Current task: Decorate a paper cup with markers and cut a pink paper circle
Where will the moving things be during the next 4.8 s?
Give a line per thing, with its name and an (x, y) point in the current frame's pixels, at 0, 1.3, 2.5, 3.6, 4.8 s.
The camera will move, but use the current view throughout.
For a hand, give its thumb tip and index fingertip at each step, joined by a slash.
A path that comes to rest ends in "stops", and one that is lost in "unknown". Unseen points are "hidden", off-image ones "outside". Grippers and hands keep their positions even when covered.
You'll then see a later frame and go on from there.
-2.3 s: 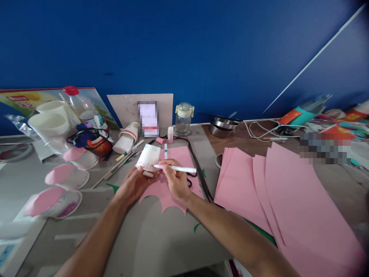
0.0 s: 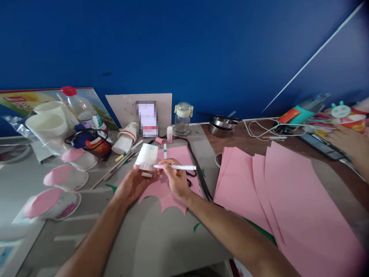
left hand: (141, 164)/(152, 162) (141, 165)/(152, 164) (141, 164)/(153, 164) (138, 165)/(147, 156) (139, 164)/(146, 160)
right hand: (163, 162)/(160, 165) (163, 162)/(160, 165) (165, 161)/(162, 165) (162, 167)/(154, 162) (158, 168)/(154, 169)

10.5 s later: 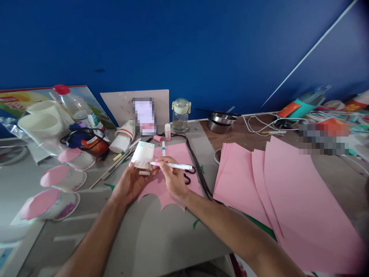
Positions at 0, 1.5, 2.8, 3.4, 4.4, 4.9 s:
white marker with pink tip: (171, 165) (169, 168) (170, 167) (171, 167) (175, 166) (167, 180)
left hand: (136, 161)/(147, 157) (138, 163)/(148, 161) (139, 163)/(149, 161) (140, 164)/(151, 164) (135, 160)/(150, 155) (132, 159)/(145, 155)
right hand: (159, 161)/(157, 162) (155, 164)/(153, 164) (157, 163)/(155, 164) (158, 162)/(156, 163) (167, 159)/(160, 152) (153, 175)/(147, 163)

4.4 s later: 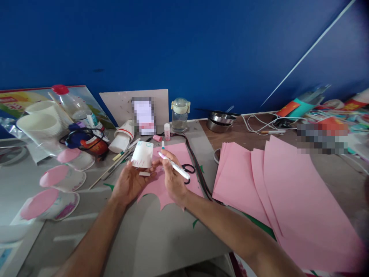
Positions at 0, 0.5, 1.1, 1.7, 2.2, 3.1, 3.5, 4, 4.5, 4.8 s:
white marker with pink tip: (174, 165) (166, 180) (168, 173) (165, 174) (166, 174) (167, 173) stops
left hand: (135, 160)/(149, 155) (131, 159)/(144, 155) (136, 165)/(143, 163) (138, 167)/(145, 164) (138, 167)/(145, 163) (138, 166)/(146, 164) (139, 167)/(147, 164) (139, 167)/(147, 162) (136, 164)/(148, 162) (136, 163)/(148, 163)
right hand: (166, 159)/(160, 152) (152, 174)/(146, 163) (156, 170)/(150, 164) (153, 171)/(148, 169) (152, 172)/(148, 171) (154, 170)/(150, 169) stops

